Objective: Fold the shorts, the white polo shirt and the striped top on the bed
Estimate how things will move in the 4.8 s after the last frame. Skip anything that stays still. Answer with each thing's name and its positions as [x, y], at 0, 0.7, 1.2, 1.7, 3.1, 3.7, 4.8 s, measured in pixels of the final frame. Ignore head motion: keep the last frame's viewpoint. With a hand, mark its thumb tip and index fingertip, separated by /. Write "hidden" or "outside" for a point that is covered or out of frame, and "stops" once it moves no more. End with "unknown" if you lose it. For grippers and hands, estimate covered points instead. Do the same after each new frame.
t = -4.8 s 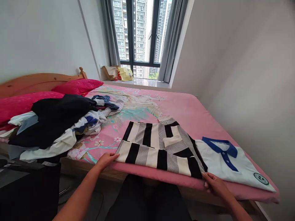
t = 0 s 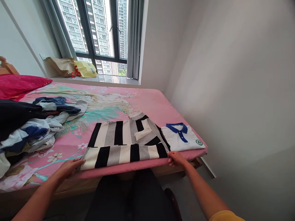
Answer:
black and cream striped top: [126, 143] [126, 144] [128, 145] [123, 145] [131, 147] [130, 148] [126, 145]
right hand: [166, 151]/[169, 156] [168, 152]/[170, 157] [169, 148]/[170, 151] [146, 140]/[144, 136] [167, 160]/[170, 163] [166, 159]/[170, 163] [167, 156]/[171, 159]

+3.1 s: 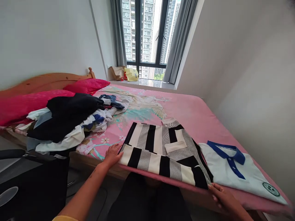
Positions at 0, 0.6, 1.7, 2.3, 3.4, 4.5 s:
black and cream striped top: [163, 151] [162, 152] [158, 147] [159, 147] [153, 146] [155, 146]
left hand: [122, 151]/[123, 144] [125, 144]/[123, 143] [122, 152]/[119, 151] [169, 157]/[176, 157] [171, 154]/[172, 145] [177, 156]/[178, 146]
right hand: [207, 185]/[210, 190] [206, 183]/[211, 190] [207, 179]/[212, 186] [191, 159]/[186, 156] unknown

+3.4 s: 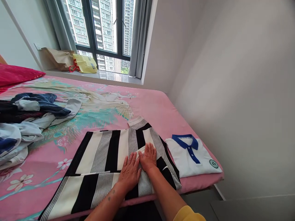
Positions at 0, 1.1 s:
left hand: [139, 168]/[140, 156] [146, 170]/[146, 157]

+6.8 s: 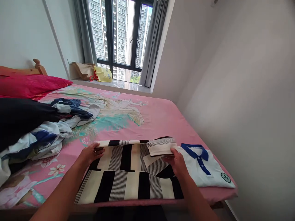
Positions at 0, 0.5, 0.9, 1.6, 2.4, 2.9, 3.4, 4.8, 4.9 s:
black and cream striped top: [131, 171] [132, 174] [134, 171] [138, 174] [131, 171] [137, 163] [136, 163] [133, 167] [130, 166]
left hand: [101, 145]/[100, 144] [101, 155]/[99, 152] [100, 158]/[98, 154] [96, 161]/[94, 157] [157, 170]/[159, 157] [156, 152]/[162, 150] [152, 151]/[153, 150] [155, 161]/[152, 148] [156, 161]/[152, 149]
right hand: [170, 148]/[169, 148] [167, 164]/[169, 164] [166, 166]/[167, 167] [168, 175]/[170, 174] [168, 164]/[165, 164] [156, 160]/[151, 152] unknown

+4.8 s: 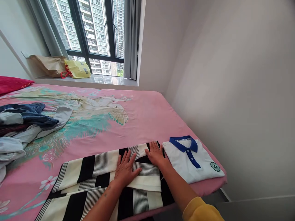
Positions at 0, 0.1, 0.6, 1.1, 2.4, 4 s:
black and cream striped top: [111, 182] [107, 182] [106, 186] [117, 191] [120, 189] [149, 173]
left hand: [139, 167]/[136, 153] [140, 167]/[135, 153] [137, 170]/[135, 157] [89, 206]/[89, 188] [56, 191]/[55, 198] [159, 155]/[157, 155]
right hand: [146, 148]/[150, 142] [147, 150]/[150, 143] [174, 210]/[169, 198] [139, 183]/[140, 168] [126, 184]/[129, 169] unknown

